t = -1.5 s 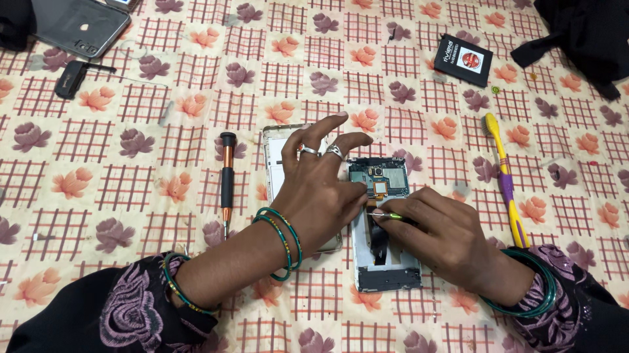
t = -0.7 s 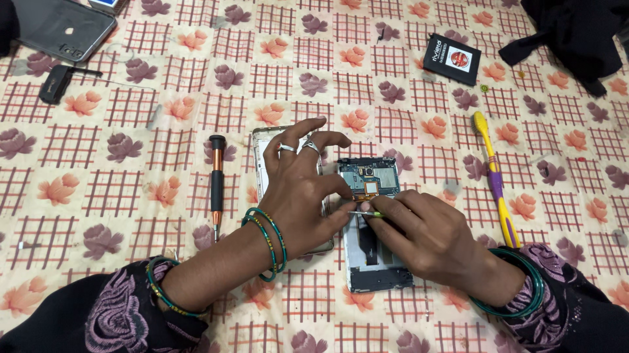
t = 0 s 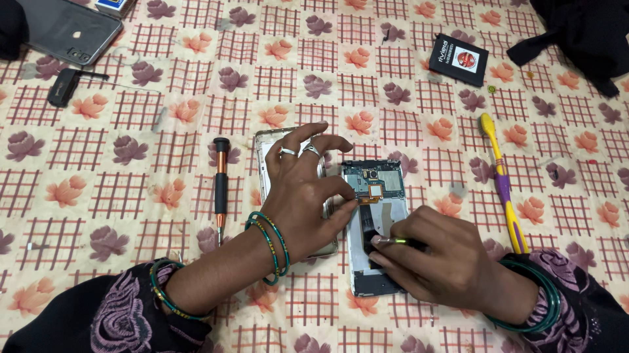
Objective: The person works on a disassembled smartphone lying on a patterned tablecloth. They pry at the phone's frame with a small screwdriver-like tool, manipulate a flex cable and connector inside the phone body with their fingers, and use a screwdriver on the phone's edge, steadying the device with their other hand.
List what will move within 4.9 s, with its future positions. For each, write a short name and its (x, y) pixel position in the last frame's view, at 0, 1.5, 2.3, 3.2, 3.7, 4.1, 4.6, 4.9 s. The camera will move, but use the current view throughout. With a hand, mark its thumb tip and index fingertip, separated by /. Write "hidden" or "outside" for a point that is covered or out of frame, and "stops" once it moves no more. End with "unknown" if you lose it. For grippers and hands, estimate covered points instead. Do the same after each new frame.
green and black precision screwdriver: (405, 241) (413, 199) (381, 197) (379, 196) (386, 192) (381, 194) stops
left hand: (349, 209)/(345, 202) (357, 224)/(354, 202) (357, 225)/(354, 200) stops
right hand: (376, 255)/(382, 242) (411, 223)/(398, 195) (410, 219)/(386, 192) (408, 218)/(385, 193) (411, 212)/(392, 186) (412, 213)/(385, 188) (411, 214)/(385, 187) (407, 219)/(381, 187)

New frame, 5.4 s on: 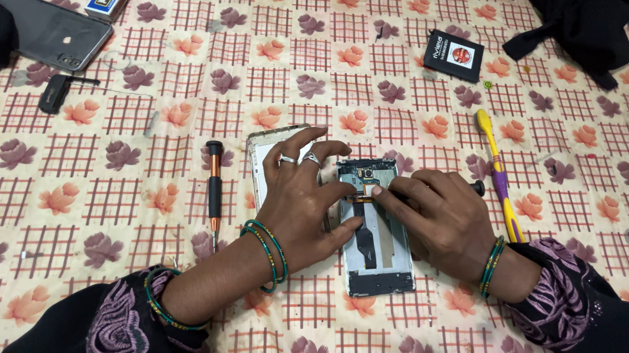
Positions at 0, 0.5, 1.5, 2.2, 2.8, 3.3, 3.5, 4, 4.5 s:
left hand: (354, 224)/(352, 198) (355, 225)/(350, 198) (362, 229)/(357, 206) (347, 204)/(346, 196) stops

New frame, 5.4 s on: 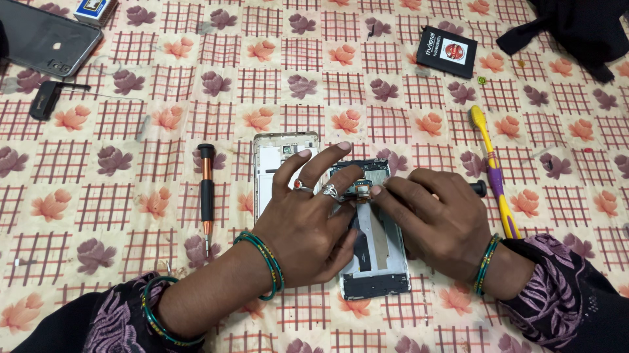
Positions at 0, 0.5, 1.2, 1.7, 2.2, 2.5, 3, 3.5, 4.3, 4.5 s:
left hand: (353, 236)/(350, 210) (350, 237)/(346, 215) (339, 207)/(338, 199) stops

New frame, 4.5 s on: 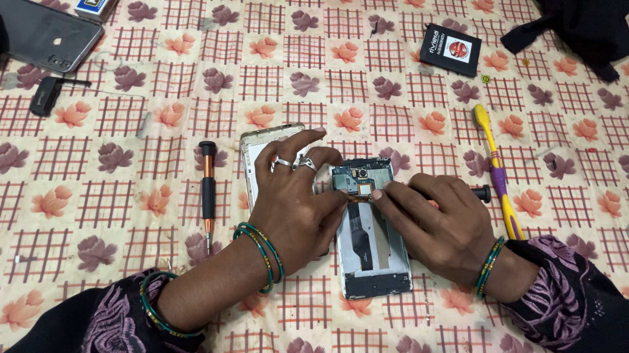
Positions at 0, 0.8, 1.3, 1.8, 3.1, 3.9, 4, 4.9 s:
green and black precision screwdriver: (371, 198) (381, 231) (384, 238) (379, 213) (376, 197) (396, 181) (404, 175) (427, 163)
white phone back cover with gold rim: (280, 189) (280, 189) (280, 189) (280, 189) (303, 199) (294, 204) (289, 202) (277, 192)
left hand: (340, 211)/(341, 201) (350, 211)/(342, 203) (352, 211)/(342, 203) (345, 208)/(340, 203) (352, 254)/(349, 238) (336, 284)/(343, 148) (317, 277)/(329, 151) (347, 301)/(327, 152)
right hand: (400, 219)/(378, 190) (409, 243)/(386, 225) (406, 252)/(384, 229) (400, 231)/(379, 208) (397, 217)/(383, 193) (405, 202)/(391, 177) (413, 194)/(398, 171) (418, 180)/(401, 171)

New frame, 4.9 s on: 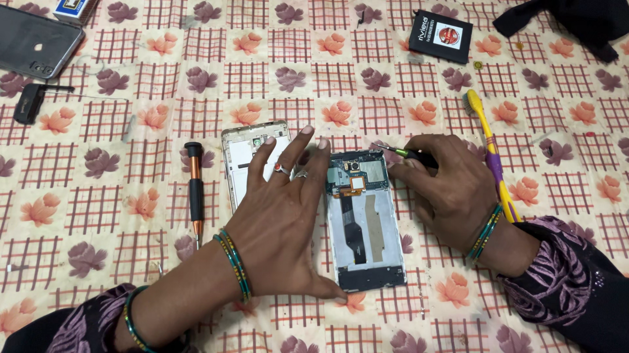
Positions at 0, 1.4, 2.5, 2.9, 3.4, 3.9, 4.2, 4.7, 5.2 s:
green and black precision screwdriver: (418, 156) (389, 180) (377, 178) (387, 205) (388, 189) (394, 212) (392, 207) (395, 198) (399, 202)
white phone back cover with gold rim: (265, 191) (270, 186) (270, 186) (270, 186) (270, 186) (270, 186) (279, 190) stops
left hand: (341, 298)/(315, 149) (346, 298)/(335, 170) (346, 300)/(349, 188) (347, 300)/(344, 185) (345, 300)/(344, 182) (347, 300)/(344, 183) (341, 310)/(354, 234) (341, 328)/(347, 251) (341, 322)/(347, 239)
right hand: (410, 173)/(392, 165) (400, 200)/(380, 181) (397, 198)/(376, 175) (391, 217)/(379, 203) (391, 208)/(373, 189) (394, 229)/(379, 210) (393, 228)/(377, 205) (394, 202)/(381, 180) (396, 205)/(376, 168)

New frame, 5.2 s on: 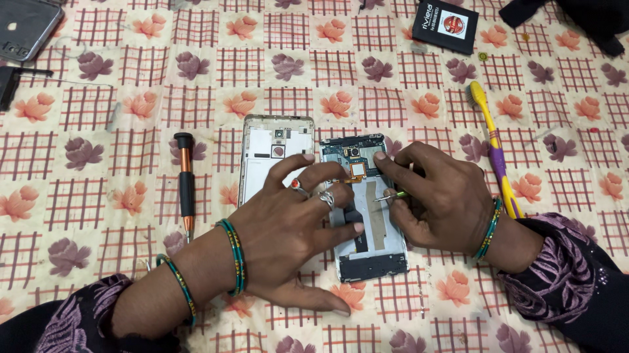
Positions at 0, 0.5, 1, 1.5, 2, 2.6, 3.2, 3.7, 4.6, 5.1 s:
green and black precision screwdriver: (400, 195) (400, 195) (394, 168) (397, 168) (396, 170) (396, 178) (396, 177) (398, 169) stops
left hand: (340, 317)/(346, 232) (344, 294)/(343, 209) (345, 284)/(340, 198) stops
right hand: (397, 197)/(377, 160) (396, 199)/(378, 160) (405, 178)/(380, 147) (407, 184)/(374, 161) (401, 186)/(373, 164) (401, 196)/(374, 174) (400, 199)/(374, 175) (402, 196)/(375, 165) (398, 186)/(371, 166) (402, 189)/(374, 164)

